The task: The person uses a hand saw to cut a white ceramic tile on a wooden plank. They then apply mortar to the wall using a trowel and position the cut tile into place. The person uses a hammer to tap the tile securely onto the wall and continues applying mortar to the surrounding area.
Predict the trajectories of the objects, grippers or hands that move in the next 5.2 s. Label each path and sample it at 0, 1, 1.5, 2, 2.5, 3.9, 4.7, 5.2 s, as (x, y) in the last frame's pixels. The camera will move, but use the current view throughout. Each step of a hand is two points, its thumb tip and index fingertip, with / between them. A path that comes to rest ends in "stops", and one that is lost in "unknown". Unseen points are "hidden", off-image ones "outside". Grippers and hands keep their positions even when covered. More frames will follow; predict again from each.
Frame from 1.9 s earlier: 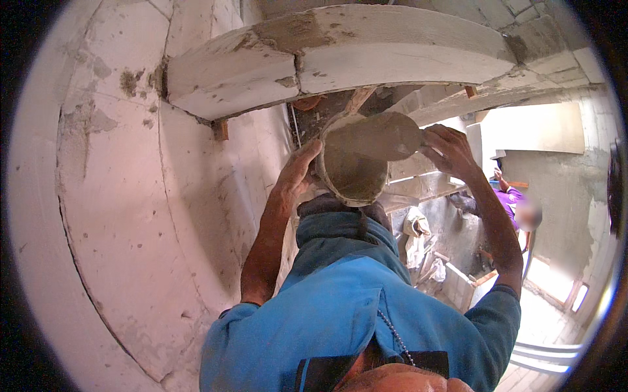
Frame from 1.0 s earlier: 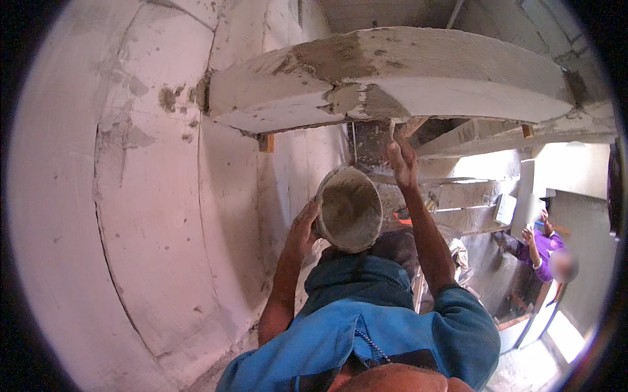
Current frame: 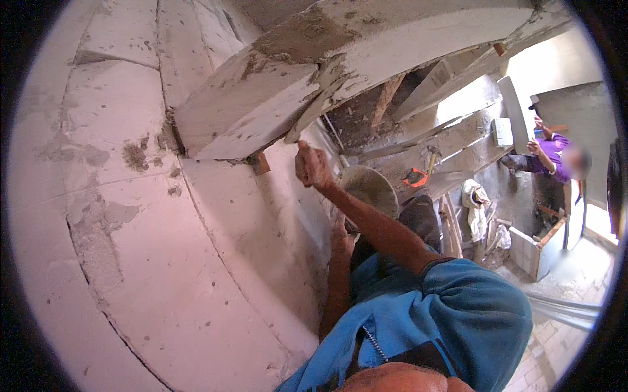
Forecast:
small mortar bucket: (369, 196) (363, 207) (366, 209) (369, 203) (364, 200) (376, 180) (371, 176) (380, 182)
orange-handled trowel: (302, 122) (325, 120) (304, 151) (381, 119) (384, 119) (369, 61) (351, 127) (392, 164)
left hand: (359, 228)/(344, 207) (357, 224)/(344, 211) (347, 218)/(345, 211) (348, 215)/(349, 207) (353, 220)/(342, 208) (364, 201)/(351, 178) (368, 197)/(345, 177) (355, 178)/(349, 170)
right hand: (307, 144)/(309, 169) (327, 137)/(328, 157) (329, 165)/(328, 154) (383, 134)/(384, 124) (388, 141)/(391, 139) (380, 77)/(388, 62) (417, 139)/(440, 154) (420, 165)/(421, 156)

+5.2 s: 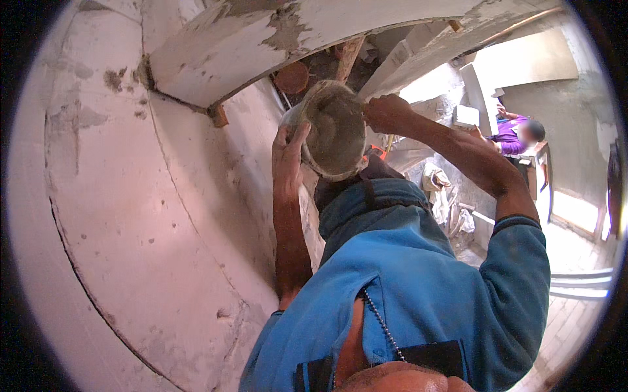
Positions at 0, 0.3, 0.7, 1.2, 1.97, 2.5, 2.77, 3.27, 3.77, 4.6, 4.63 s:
small mortar bucket: (332, 129) (323, 126) (315, 118) (325, 141) (331, 148) (329, 162) (332, 156) (331, 155) (329, 154) (324, 144) (323, 146)
orange-handled trowel: (345, 122) (341, 134) (331, 72) (189, 48) (157, 73) (167, 57) (155, 60) (178, 53) (176, 57) (327, 134) (319, 136)
left hand: (307, 123)/(303, 120) (286, 122)/(287, 122) (273, 123)/(284, 119) (277, 132)/(286, 125) (294, 141)/(296, 133) (293, 139)/(298, 133) (295, 140)/(299, 134) (296, 140)/(299, 134) (294, 141)/(298, 136) (291, 151)/(301, 149) (291, 153)/(300, 153)
right hand: (373, 123)/(374, 114) (369, 132)/(380, 137) (394, 105)/(372, 115) (184, 109)/(198, 118) (133, 110)/(143, 109) (142, 97)/(140, 103) (152, 78)/(138, 92) (186, 56)/(166, 68) (186, 50)/(173, 63) (363, 155)/(357, 168) (355, 156)/(348, 169)

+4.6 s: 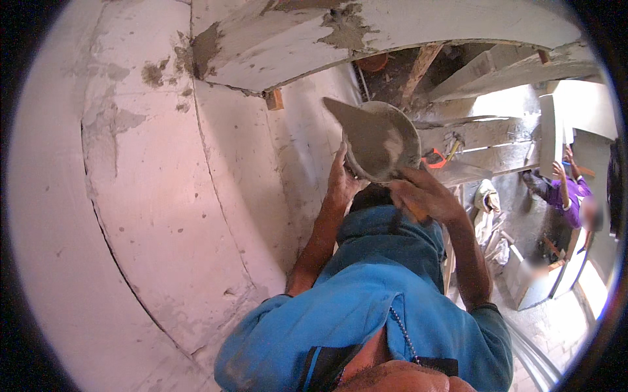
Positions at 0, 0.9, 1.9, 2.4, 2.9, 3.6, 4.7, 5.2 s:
small mortar bucket: (382, 143) (376, 152) (423, 145) (490, 150) (494, 160) stops
orange-handled trowel: (373, 142) (258, 146) (501, 171) stops
yellow-handled claw hammer: (454, 147) (454, 147) (454, 147) hidden hidden (455, 138) (455, 148) (489, 162)
handful of small block fragments: hidden hidden hidden hidden hidden hidden (466, 146) (449, 132)
left hand: (343, 148)/(355, 148) (353, 165)/(351, 152) (391, 127)/(393, 131) (480, 131)/(474, 133) (492, 146)/(490, 149) (497, 125)/(494, 120) (513, 126)/(511, 126) (493, 143)/(488, 139)
right hand: (398, 182)/(389, 190) (250, 168)/(267, 178) (479, 196)/(477, 202) (444, 215)/(441, 217) (448, 213)/(444, 218) (452, 147)/(456, 144) (453, 149)/(456, 145) (485, 161)/(492, 157)

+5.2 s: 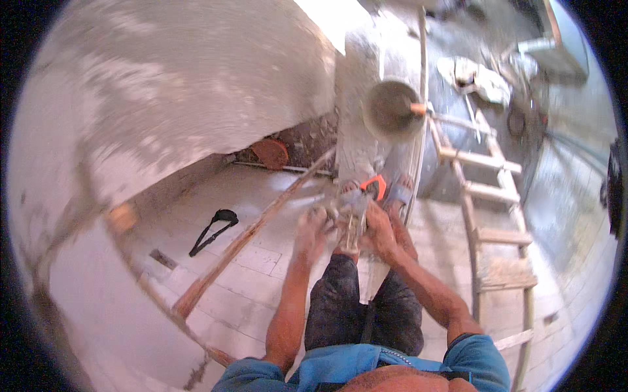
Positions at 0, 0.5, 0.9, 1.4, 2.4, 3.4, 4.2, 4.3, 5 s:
yellow-handled claw hammer: (354, 223) (310, 322) (251, 371) (256, 366) (250, 366) (203, 375) (190, 380) (199, 384) (199, 381)
handful of small block fragments: (322, 214) (298, 283) (252, 321) (270, 325) (217, 365) (202, 374) (202, 370) stops
left hand: (324, 211)/(324, 204) (261, 350)/(262, 337) (222, 382)/(221, 374) (235, 378)/(234, 369) outside outside stops
right hand: (351, 230)/(351, 207) (318, 334)/(300, 324) (235, 386)/(232, 376) (247, 377)/(246, 370) (250, 387)/(245, 375) outside outside outside outside

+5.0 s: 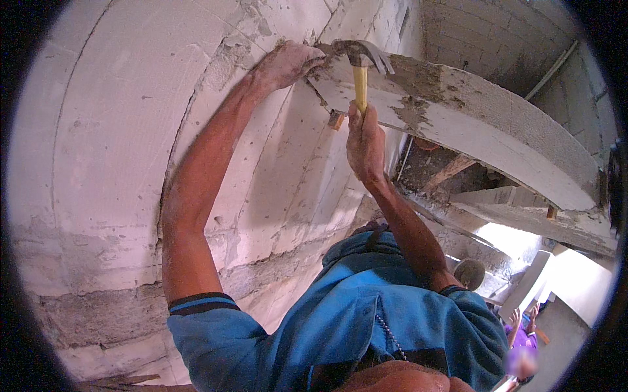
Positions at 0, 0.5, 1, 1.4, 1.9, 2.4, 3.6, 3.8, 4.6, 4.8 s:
yellow-handled claw hammer: (360, 78) (360, 82) (356, 85) (370, 86) (347, 91) (366, 84) (397, 87) (413, 99) (362, 68) (358, 70)
handful of small block fragments: (319, 58) (318, 59) (314, 64) (294, 50) (272, 133) (291, 169) (327, 26) (322, 33) (330, 43) (328, 44)
left hand: (318, 60)/(321, 57) (313, 63)/(314, 59) (306, 66)/(311, 64) (288, 44)/(289, 36) (279, 128)/(287, 130) (295, 167)/(304, 165) (329, 33)/(320, 28) (327, 34)/(321, 35) (334, 50)/(328, 47) (336, 50)/(327, 48)
right hand: (352, 115)/(357, 113) (352, 115)/(356, 112) (353, 118)/(353, 116) (354, 115)/(353, 115) (334, 121)/(339, 121) (339, 114)/(347, 115) (378, 116)/(373, 122) (392, 125)/(387, 133) (352, 98)/(360, 104) (350, 98)/(358, 104)

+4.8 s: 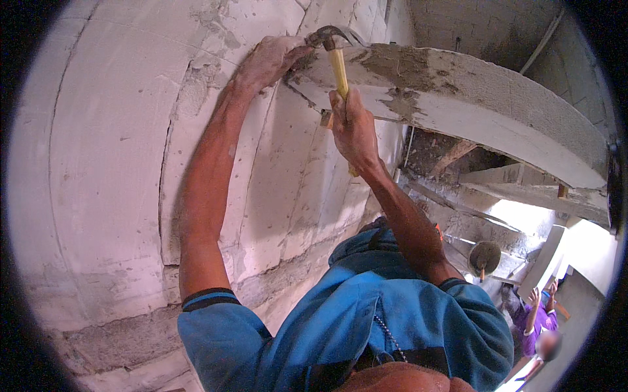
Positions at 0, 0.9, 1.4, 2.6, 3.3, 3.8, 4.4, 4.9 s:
yellow-handled claw hammer: (338, 67) (361, 63) (357, 66) (319, 76) (332, 61) (381, 180) (391, 149) (421, 181)
left hand: (312, 50)/(305, 48) (311, 48)/(300, 49) (301, 105)/(305, 82) (297, 101)/(305, 83) (301, 101)/(309, 82) (278, 110)/(296, 107) (333, 86)/(324, 79) (358, 65)/(379, 75)
right hand: (334, 99)/(344, 103) (342, 97)/(352, 100) (338, 95)/(349, 97) (322, 109)/(331, 107) (324, 100)/(333, 95) (390, 198)/(399, 194) (410, 160)/(415, 151) (445, 186)/(447, 173)

